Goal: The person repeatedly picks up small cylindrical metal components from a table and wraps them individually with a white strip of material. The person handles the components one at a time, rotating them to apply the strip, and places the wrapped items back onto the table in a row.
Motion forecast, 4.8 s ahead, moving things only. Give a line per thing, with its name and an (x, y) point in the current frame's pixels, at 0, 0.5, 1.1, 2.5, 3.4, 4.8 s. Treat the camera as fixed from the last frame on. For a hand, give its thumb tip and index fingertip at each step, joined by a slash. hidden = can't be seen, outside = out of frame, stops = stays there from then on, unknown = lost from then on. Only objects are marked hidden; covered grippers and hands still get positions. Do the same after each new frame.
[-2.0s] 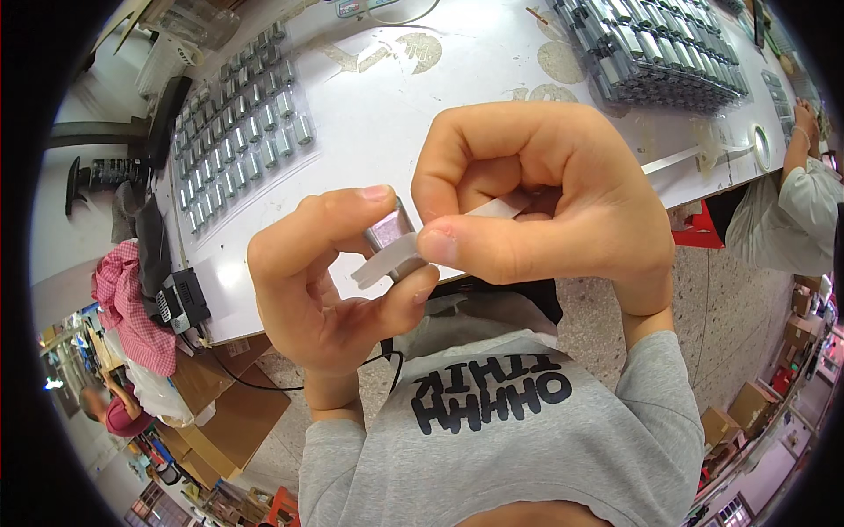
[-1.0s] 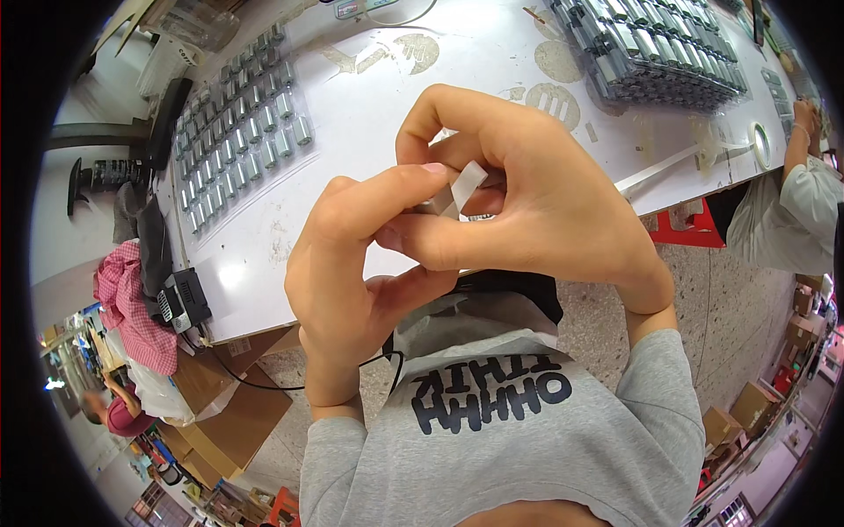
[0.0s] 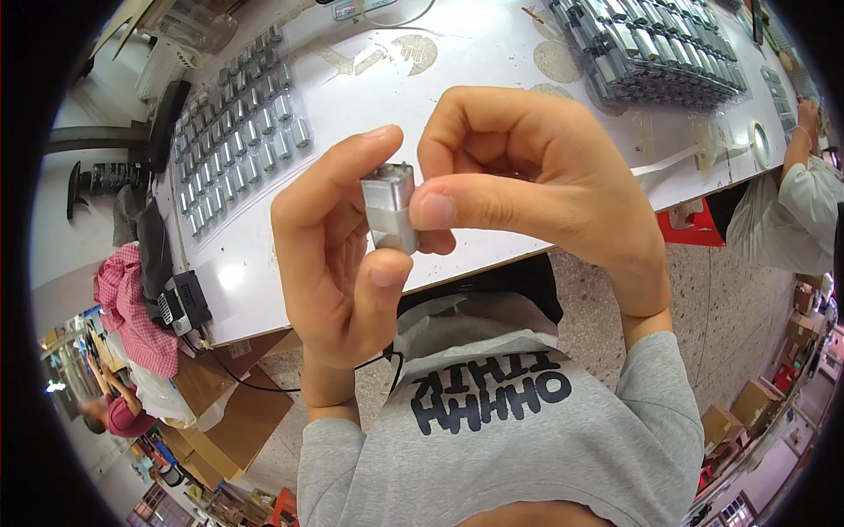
small silver metal motor: (390, 209) (399, 194) (447, 187) (442, 197) (460, 196) (463, 179)
white tape strip from a roll: (402, 217) (493, 179) (519, 173) (531, 178) (554, 190) (549, 183)
left hand: (405, 266)/(363, 129) (422, 232)/(372, 139) (457, 230)/(418, 143) (439, 253)/(390, 133) (493, 237)/(442, 124) (492, 221)/(433, 123)
right hand: (422, 217)/(440, 199) (403, 219)/(435, 172) (430, 194)/(467, 186) (457, 221)/(497, 175) (518, 212)/(534, 202) (505, 196)/(519, 180)

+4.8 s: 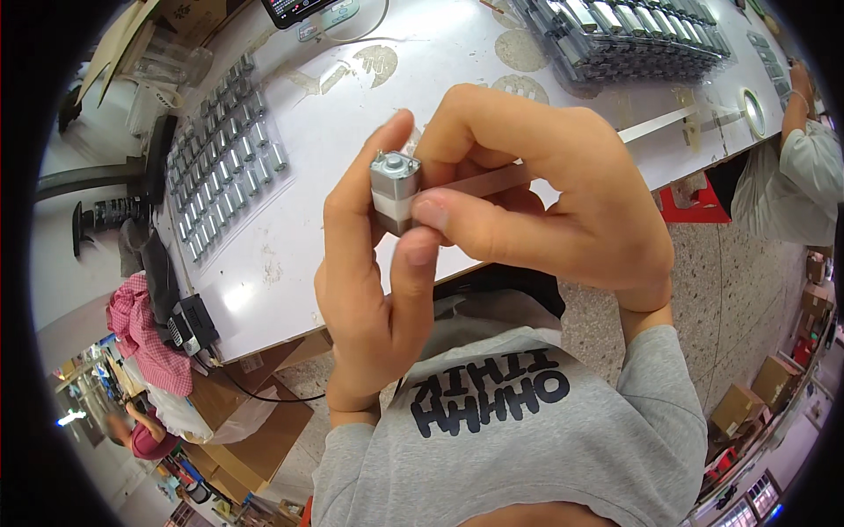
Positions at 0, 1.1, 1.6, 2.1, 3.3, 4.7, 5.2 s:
small silver metal motor: (394, 192) (396, 216) (415, 196) (407, 177) (488, 207) (186, 126) (199, 119)
white tape strip from a roll: (485, 183) (510, 177) (540, 178) (501, 175) (616, 155) (600, 137) (600, 137)
left hand: (419, 233)/(370, 139) (454, 237)/(394, 159) (460, 230)/(368, 112) (418, 206)/(378, 112) (488, 224)/(506, 233) (186, 127)/(179, 127) (202, 120)/(195, 129)
right hand: (440, 203)/(453, 185) (453, 207)/(473, 200) (460, 213)/(472, 206) (460, 194)/(462, 183) (486, 241)/(492, 237) (471, 152)/(473, 152) (469, 160)/(473, 158)

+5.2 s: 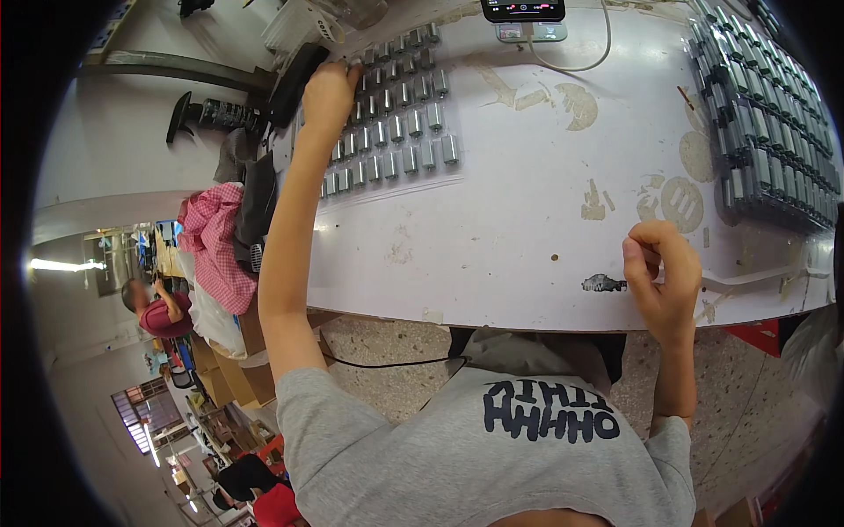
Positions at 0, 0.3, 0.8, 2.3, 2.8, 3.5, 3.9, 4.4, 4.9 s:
small silver metal motor: hidden hidden hidden (452, 16) (509, 274) (605, 392) (607, 397) (608, 375) (606, 381)
white tape strip from a roll: (732, 279) (731, 282) (734, 281) (733, 287) (759, 346) (766, 451) (735, 499) (616, 415) (605, 401)
left hand: (358, 68)/(346, 73) (339, 65)/(348, 58) (356, 59)/(356, 47) (442, 10)/outside (504, 296)/(512, 249) (593, 412)/(620, 360) (600, 430)/(618, 360) (609, 390)/(620, 359) (599, 398)/(621, 367)
right hand: (629, 244)/(635, 246) (633, 242)/(637, 245) (637, 236)/(640, 239) (644, 221)/(644, 214) (680, 351)/(685, 335) (725, 522)/(723, 523) unknown

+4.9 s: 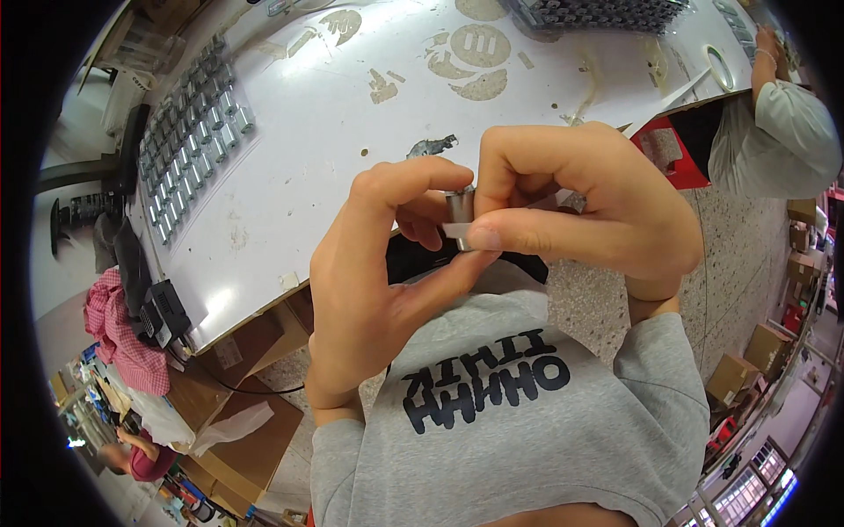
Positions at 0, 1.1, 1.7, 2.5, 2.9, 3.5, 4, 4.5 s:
small silver metal motor: (460, 217) (458, 212) (439, 203) (444, 173) (433, 170) (406, 181) (426, 172) (413, 177)
white tape strip from a roll: (462, 232) (473, 214) (529, 167) (520, 163) (502, 166) (433, 179) (437, 194) (443, 178)
left hand: (479, 253)/(453, 179) (478, 247)/(442, 168) (471, 239)/(403, 151) (455, 212)/(361, 114) (448, 202)/(417, 130) (431, 208)/(395, 134) (437, 202)/(421, 135) (427, 201)/(407, 141)
right hand: (483, 244)/(516, 230) (489, 209)/(502, 209) (467, 204)/(481, 193) (432, 229)/(438, 151) (435, 202)/(449, 151) (466, 182)/(465, 171) (468, 209)/(480, 199) (482, 177)/(489, 175)

